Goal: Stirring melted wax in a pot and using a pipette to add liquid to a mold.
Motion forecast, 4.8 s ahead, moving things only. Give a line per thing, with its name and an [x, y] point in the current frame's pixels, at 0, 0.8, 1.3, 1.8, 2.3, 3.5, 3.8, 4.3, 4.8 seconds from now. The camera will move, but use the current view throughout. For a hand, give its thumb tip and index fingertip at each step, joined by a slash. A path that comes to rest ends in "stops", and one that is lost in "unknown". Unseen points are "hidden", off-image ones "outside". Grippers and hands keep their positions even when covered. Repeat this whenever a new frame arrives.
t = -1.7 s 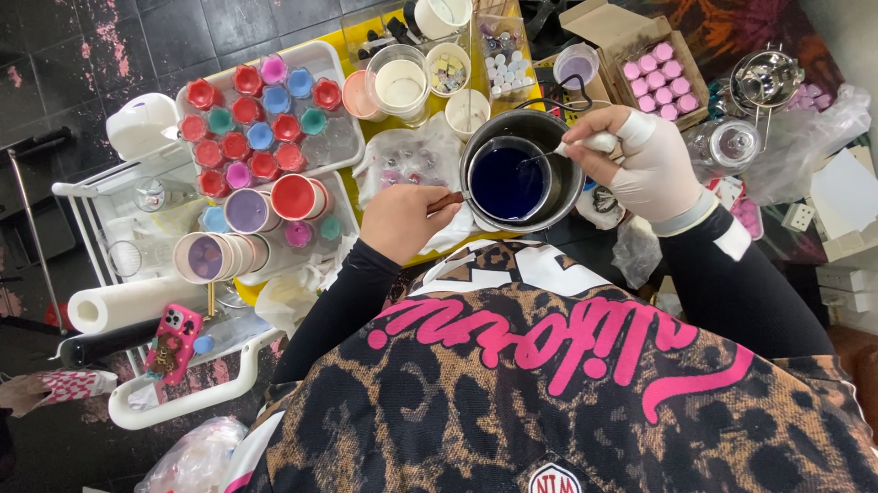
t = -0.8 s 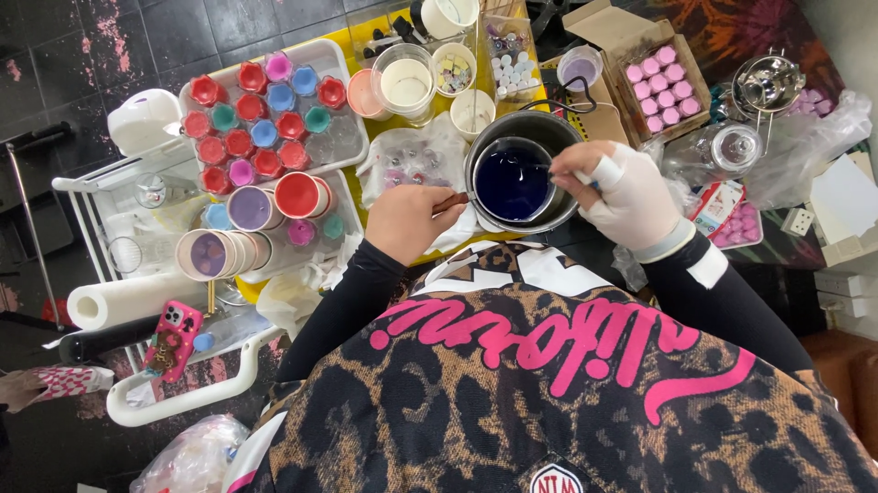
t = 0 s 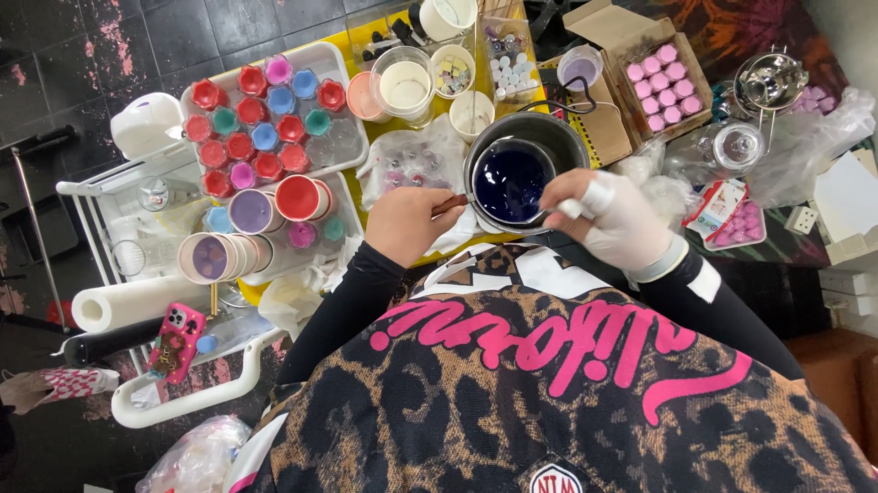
white-handled metal spoon: [549, 203] [530, 197] [561, 172] [579, 163] [571, 172] [543, 210] [532, 179] [513, 197] [520, 194]
right hand: [548, 218]/[549, 203] [529, 216]/[532, 206] [580, 165]/[582, 160] [624, 140]/[621, 138] [590, 188]/[601, 180] [541, 224]/[543, 216] [532, 198]/[534, 191] [519, 222]/[515, 212] [525, 217]/[524, 210]

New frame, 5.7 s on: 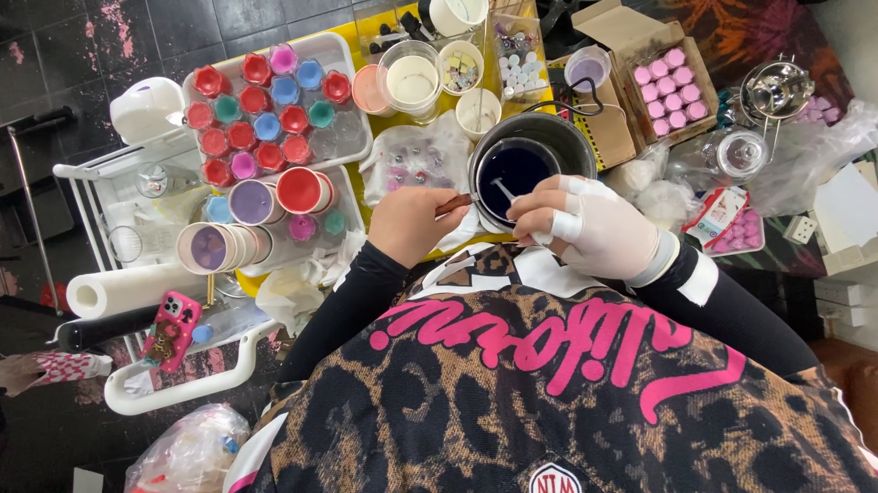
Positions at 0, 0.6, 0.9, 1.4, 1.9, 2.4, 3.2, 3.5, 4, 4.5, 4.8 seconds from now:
small wooden-handled wax melting pot: [514, 182] [514, 181] [515, 180] [515, 180] [515, 184] [516, 183] [518, 179] [516, 179] [515, 171] [523, 159] [525, 157]
white-handled metal spoon: [517, 203] [559, 159] [567, 178] [563, 181] [528, 199] [525, 211] [528, 204] [550, 190] [564, 190] [563, 194] [576, 179]
left hand: [466, 210]/[456, 210] [464, 209]/[453, 207] [464, 208]/[452, 209] [464, 209]/[455, 207] [465, 211]/[454, 208] [465, 211]/[458, 207] [435, 200]/[439, 188] [426, 184]/[425, 177] [432, 114]/[436, 109] [487, 63]/[488, 49] [463, 75]/[464, 60]
right hand: [552, 239]/[522, 231] [570, 179]/[578, 164] [573, 190]/[584, 175] [568, 190]/[582, 179] [530, 222]/[535, 210] [531, 230]/[538, 223] [534, 224]/[539, 216] [553, 205]/[558, 197] [570, 207]/[575, 199] [570, 219]/[577, 209] [588, 195]/[596, 188]

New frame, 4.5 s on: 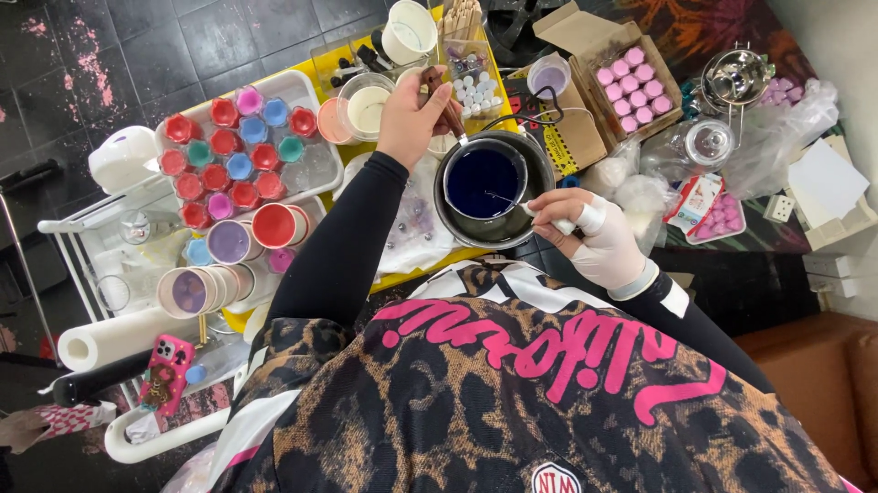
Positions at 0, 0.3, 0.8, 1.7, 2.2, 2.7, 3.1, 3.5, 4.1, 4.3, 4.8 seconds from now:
white-handled metal spoon: [528, 208] [540, 192] [530, 204] [530, 182] [505, 188] [507, 193] [505, 210] [529, 209] [524, 208] [510, 191] [509, 189]
left hand: [445, 85]/[446, 71] [423, 98]/[423, 83] [412, 114]/[404, 94] [395, 166]/[368, 137] [433, 258]/[420, 237] [437, 253]/[415, 232] [432, 250]/[413, 231] [416, 246]/[395, 221] [396, 241]/[379, 220] [400, 240]/[386, 214] [399, 240]/[384, 212]
right hand: [538, 231]/[543, 222] [554, 206]/[560, 198] [545, 210]/[548, 203] [536, 193]/[540, 184] [511, 206]/[508, 197] [517, 208]/[516, 199] [513, 227]/[512, 222] [537, 215]/[541, 207] [528, 212]/[533, 202] [514, 205]/[518, 199] [513, 208]/[522, 196]

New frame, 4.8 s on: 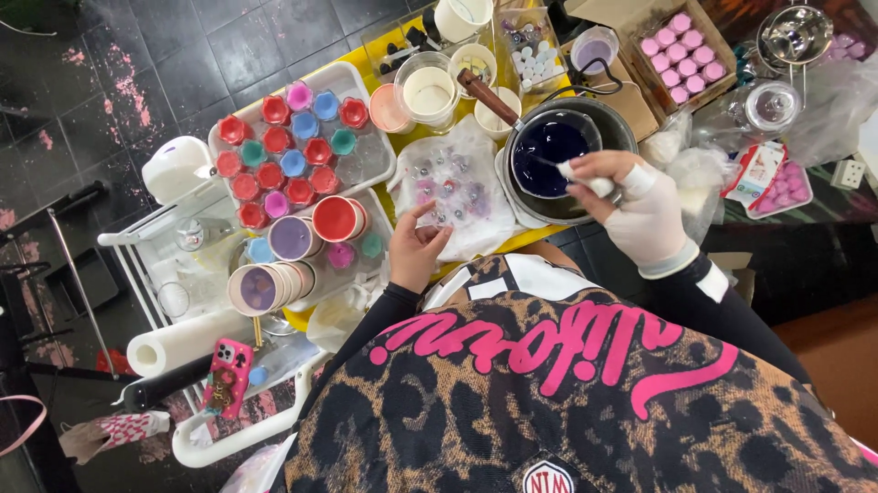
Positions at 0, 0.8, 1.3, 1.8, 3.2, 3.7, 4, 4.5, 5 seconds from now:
white-handled metal spoon: [568, 170] [614, 144] [623, 158] [627, 157] [639, 157] [632, 155] [629, 154] [621, 151] [611, 157]
right hand: [573, 189]/[583, 176] [628, 158]/[646, 138] [655, 150]/[664, 138] [647, 173]/[665, 163] [643, 164]/[661, 163] [631, 168]/[647, 170] [631, 166]/[646, 165] [651, 146]/[664, 133] [638, 143]/[645, 132]

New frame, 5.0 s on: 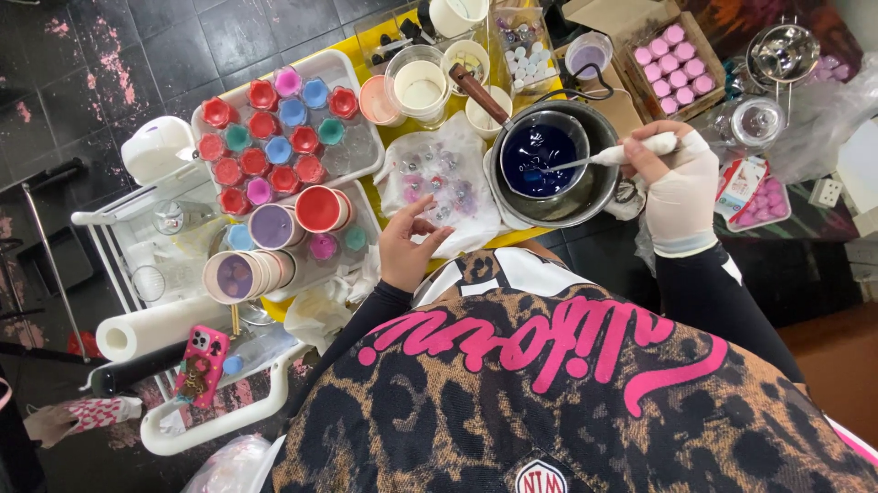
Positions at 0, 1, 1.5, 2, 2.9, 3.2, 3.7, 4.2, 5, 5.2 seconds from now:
white-handled metal spoon: [604, 157] [584, 181] [574, 147] [585, 158] [584, 173] [571, 160] [558, 191] [552, 182] [530, 168] [506, 187]
left hand: [450, 232]/[429, 197] [459, 224]/[435, 192] [451, 225]/[426, 192] [441, 223]/[418, 190] [437, 222]/[414, 191] [437, 222]/[415, 191] [439, 222]/[416, 190] [439, 221]/[416, 189] [432, 221]/[409, 193] [431, 221]/[408, 193]
right hand: [631, 144]/[639, 134] [631, 203]/[605, 205] [598, 137]/[606, 117] [605, 144]/[618, 122] [607, 163]/[616, 149] [595, 155]/[607, 142] [570, 195]/[574, 184] [562, 184]/[561, 174] [534, 176]/[530, 167] [514, 200]/[510, 189]

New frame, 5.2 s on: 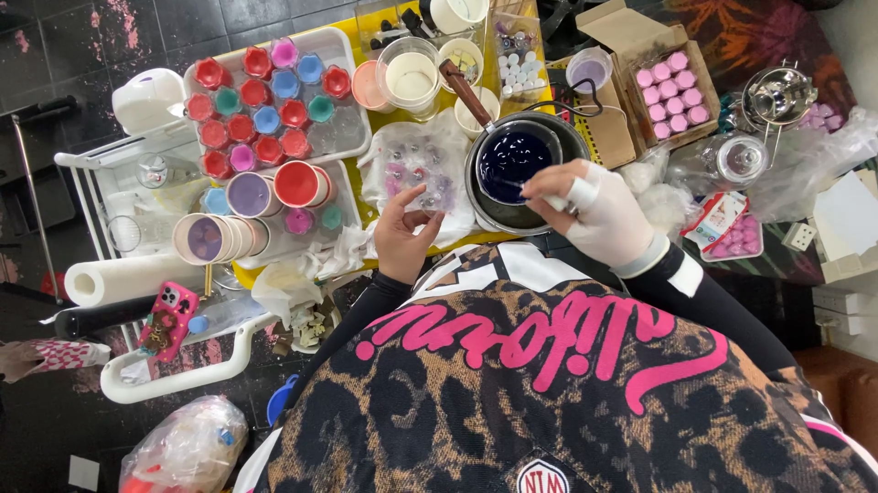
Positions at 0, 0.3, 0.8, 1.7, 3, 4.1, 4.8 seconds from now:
white-handled metal spoon: [530, 192] [524, 179] [508, 186] [511, 208] [519, 216] [501, 181] [506, 208]
right hand: [534, 206]/[534, 194] [528, 199]/[529, 185] [535, 215]/[514, 214] [542, 256]/[529, 248] [560, 251]/[534, 253] [537, 206]/[527, 206] [547, 236]/[529, 234]

